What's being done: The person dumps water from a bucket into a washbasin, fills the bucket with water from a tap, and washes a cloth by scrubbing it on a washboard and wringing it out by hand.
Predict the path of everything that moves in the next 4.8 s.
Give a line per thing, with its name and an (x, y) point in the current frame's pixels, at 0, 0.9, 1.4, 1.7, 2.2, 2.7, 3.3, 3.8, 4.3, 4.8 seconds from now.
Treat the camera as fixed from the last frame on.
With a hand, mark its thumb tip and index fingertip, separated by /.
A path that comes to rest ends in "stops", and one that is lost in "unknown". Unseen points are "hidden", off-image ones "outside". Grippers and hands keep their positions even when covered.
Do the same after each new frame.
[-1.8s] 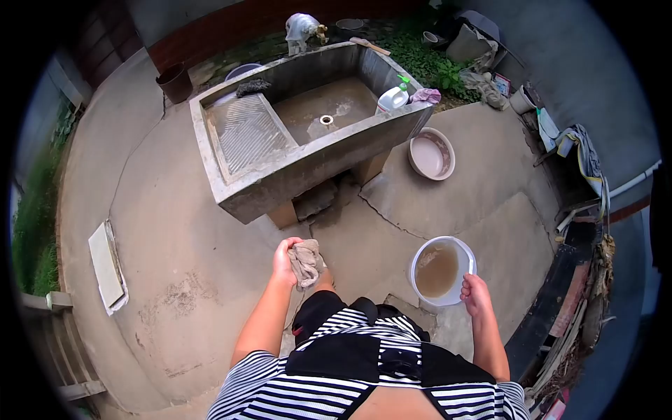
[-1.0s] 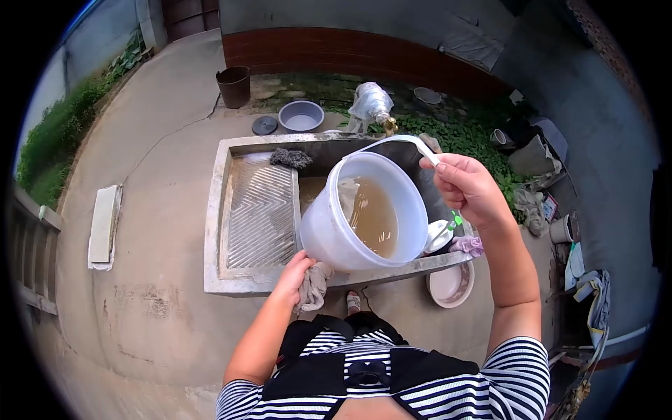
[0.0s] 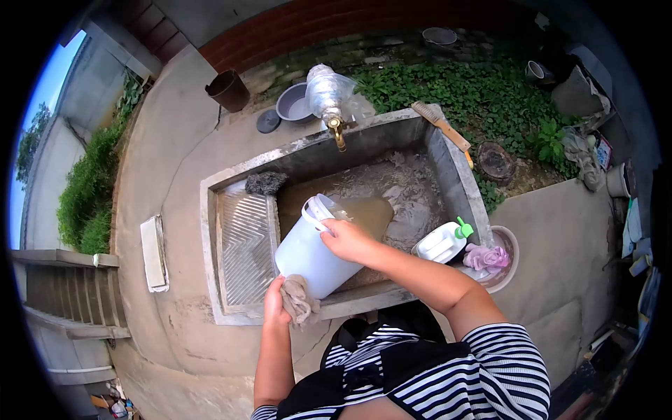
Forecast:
translucent white plastic bucket: (320, 250) (312, 231) (322, 223) (335, 200) (349, 192) (344, 192) (344, 192) (344, 192) (353, 189) (354, 197)
beige cloth: (298, 299) (294, 292) (313, 283) (311, 285) (291, 290) (282, 292) (276, 297) (271, 297) (275, 294) (271, 301)
left hand: (283, 277)/(294, 273) (283, 267)/(287, 251) (306, 257)/(318, 259) (300, 263)/(309, 257) (273, 270)/(281, 263) (266, 274)/(273, 266) (256, 280)/(263, 272) (249, 286)/(259, 277) (250, 283)/(263, 274) (246, 290)/(258, 281)
right hand: (323, 234)/(322, 231) (316, 232)/(313, 224) (326, 200)/(326, 191) (330, 195)/(328, 188) (348, 194)/(346, 188) (327, 147)/(332, 122) (342, 119)/(329, 114) (350, 214)/(347, 196) (359, 225)/(349, 211) (372, 231)/(365, 226)

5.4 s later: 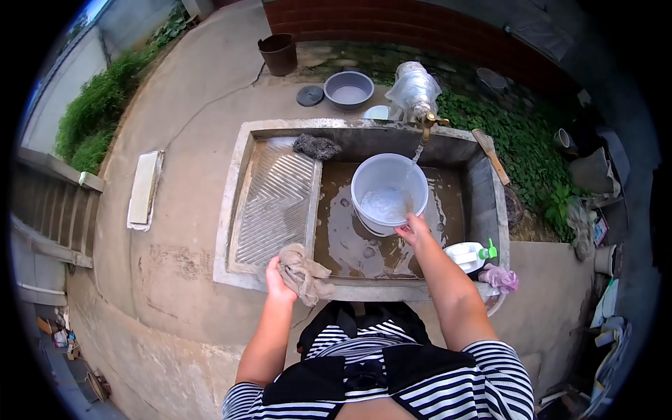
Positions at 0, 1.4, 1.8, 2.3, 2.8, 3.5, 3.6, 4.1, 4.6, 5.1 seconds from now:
translucent white plastic bucket: (390, 193) (392, 208) (412, 202) (428, 193) (420, 189) (405, 182) stops
beige cloth: (303, 274) (299, 270) (302, 270) (301, 267) (301, 268) (296, 276) (296, 278) (300, 276) (328, 255) (356, 238)
left hand: (277, 255)/(294, 248) (271, 253)/(287, 245) (275, 253)/(289, 245) (274, 250)/(290, 243) (274, 251)/(289, 243) (269, 260)/(285, 251) (268, 262)/(283, 253) (271, 261)/(289, 251) (310, 245)/(314, 228) (315, 231)/(320, 224)
right hand: (405, 217)/(410, 210) (412, 212)/(422, 197) (409, 232)/(418, 208) (417, 239)/(420, 217) (416, 234)/(417, 213) (419, 204)/(425, 196) (419, 205)/(425, 197) (399, 217)/(409, 211) (346, 246)/(343, 248) (385, 210)/(376, 213)

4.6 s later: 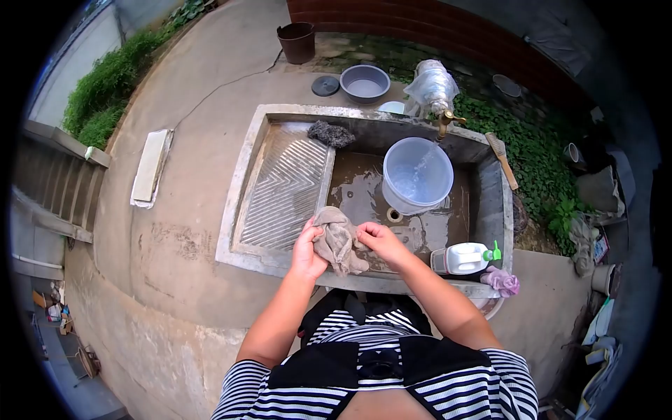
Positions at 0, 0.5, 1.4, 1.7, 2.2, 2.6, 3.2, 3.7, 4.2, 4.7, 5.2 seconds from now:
beige cloth: (337, 240) (367, 226) (280, 218) (287, 216) (289, 213) (291, 212) (292, 212) (290, 212) stops
left hand: (320, 229)/(325, 213) (326, 215)/(332, 209) (255, 234)/(246, 216) (291, 225)/(285, 207) (296, 220)/(290, 204) stops
right hand: (356, 234)/(352, 236) (398, 201)/(389, 203) (317, 226)/(316, 208) (371, 210)/(388, 200) (419, 198)/(423, 201) (414, 213)/(420, 209) (434, 128)/(462, 119) (419, 174)/(417, 174) (406, 183)/(400, 186) (295, 183)/(283, 193) (412, 183)/(409, 184)

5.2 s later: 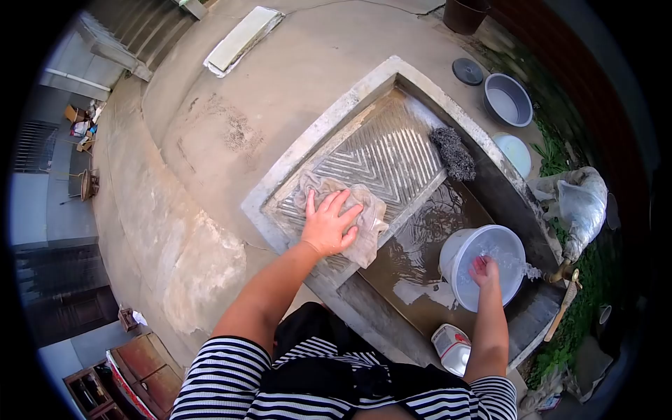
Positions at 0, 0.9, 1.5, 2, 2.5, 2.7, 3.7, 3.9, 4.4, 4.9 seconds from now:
beige cloth: (346, 218) (333, 215) (349, 203) (343, 231) (341, 234) (365, 235) (367, 215) stops
left hand: (353, 229)/(359, 209) (351, 231)/(356, 210) (350, 193)/(350, 183) (344, 217)/(347, 206) (327, 204)/(330, 182) (334, 217)/(343, 198) (364, 218)/(368, 198) (372, 215)/(375, 194) stops
right hand: (485, 256)/(481, 254) (383, 210)/(372, 205) (360, 186)/(360, 180) (352, 215)/(353, 208) (356, 230)/(359, 217) (397, 226)/(405, 223) (472, 262)/(473, 253) (488, 262)/(487, 256) (490, 258)/(488, 256) (491, 233)/(487, 235)

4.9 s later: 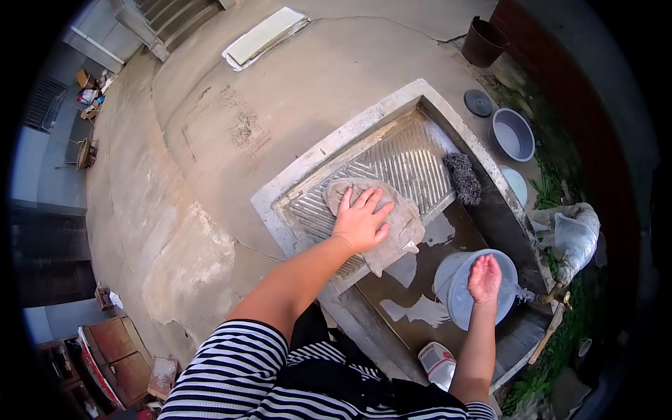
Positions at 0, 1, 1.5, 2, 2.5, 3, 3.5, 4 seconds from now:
beige cloth: (380, 220) (379, 221) (379, 221) (377, 221) (373, 220) (370, 219) (363, 229) (361, 231)
right hand: (491, 255)/(488, 257) (479, 284)/(476, 282) (491, 259)/(488, 259) (464, 240)/(453, 231) (482, 292)/(479, 289) (430, 222)/(411, 217) (366, 223)/(372, 215) (358, 229)/(366, 227)

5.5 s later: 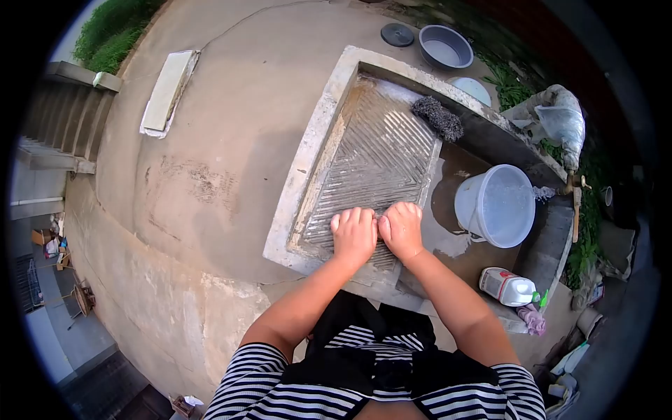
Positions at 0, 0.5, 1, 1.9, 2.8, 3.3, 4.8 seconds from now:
beige cloth: (377, 223) (379, 210) (381, 199) (381, 218) (380, 236) (378, 227) (494, 292)
left hand: (374, 221)/(371, 217) (378, 212)/(374, 208) (380, 203)/(375, 202) (379, 223)/(376, 217) (377, 234)/(374, 230) (376, 234)/(372, 227) (514, 289)/(507, 287)
right hand: (380, 218)/(386, 218) (381, 206)/(379, 201) (382, 199)/(379, 187) (382, 220)/(379, 208) (382, 231)/(381, 217) (379, 222)/(378, 216) (502, 269)/(499, 256)

